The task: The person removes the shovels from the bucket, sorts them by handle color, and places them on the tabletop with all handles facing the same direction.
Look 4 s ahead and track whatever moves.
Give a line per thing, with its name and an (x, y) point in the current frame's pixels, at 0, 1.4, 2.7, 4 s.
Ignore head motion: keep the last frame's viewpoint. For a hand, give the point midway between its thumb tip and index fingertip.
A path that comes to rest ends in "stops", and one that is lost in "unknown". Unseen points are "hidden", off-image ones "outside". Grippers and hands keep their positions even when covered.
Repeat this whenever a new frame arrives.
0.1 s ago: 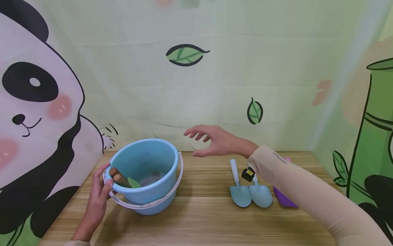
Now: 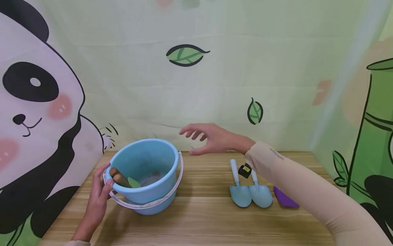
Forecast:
right hand: (184, 142) (143, 147) (118, 165) (115, 169)

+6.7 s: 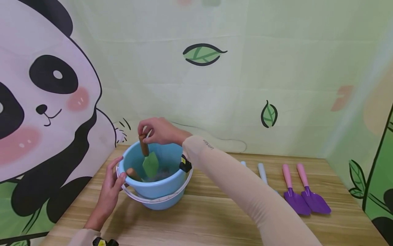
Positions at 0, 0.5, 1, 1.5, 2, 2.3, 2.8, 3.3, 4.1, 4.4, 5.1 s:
green shovel with dark wooden handle: (148, 156) (150, 151) (153, 140) (161, 131) (174, 127) (185, 123) (201, 124) (211, 131) (222, 148) (224, 155) (227, 169)
right hand: (143, 137) (147, 131) (152, 118) (160, 107) (173, 102) (184, 98) (200, 99) (209, 106) (220, 124) (222, 130) (223, 143)

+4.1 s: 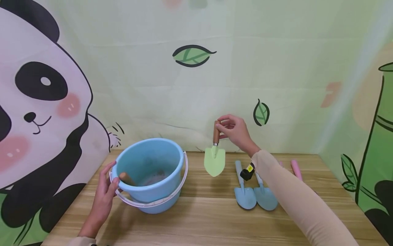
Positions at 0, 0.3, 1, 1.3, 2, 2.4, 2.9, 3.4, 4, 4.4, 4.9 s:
green shovel with dark wooden handle: (216, 148) (218, 155) (222, 169) (221, 173) (220, 180) (219, 182) (220, 184) stops
right hand: (212, 124) (215, 130) (217, 143) (216, 148) (215, 154) (214, 157) (214, 160) (214, 160) (215, 160) (217, 156) (217, 151)

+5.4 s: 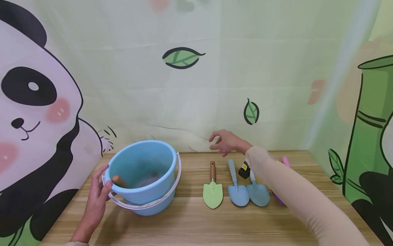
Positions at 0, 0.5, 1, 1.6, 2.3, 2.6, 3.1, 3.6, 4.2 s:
right hand: (206, 143) (204, 140) (201, 136) (196, 131) (184, 129) (176, 130) (161, 137) (148, 144) (134, 152)

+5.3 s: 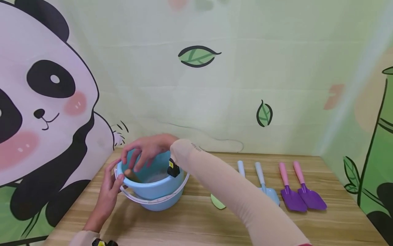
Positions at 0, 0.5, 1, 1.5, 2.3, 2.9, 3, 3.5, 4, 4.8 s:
green shovel with light wooden handle: (134, 178) (134, 178) (134, 178) (134, 178) (140, 176) (147, 158) (147, 154) (153, 140) (165, 123) (189, 116)
right hand: (133, 165) (131, 169) (132, 171) (131, 171) (134, 156) (142, 136) (143, 133) (151, 118) (163, 102) (188, 95)

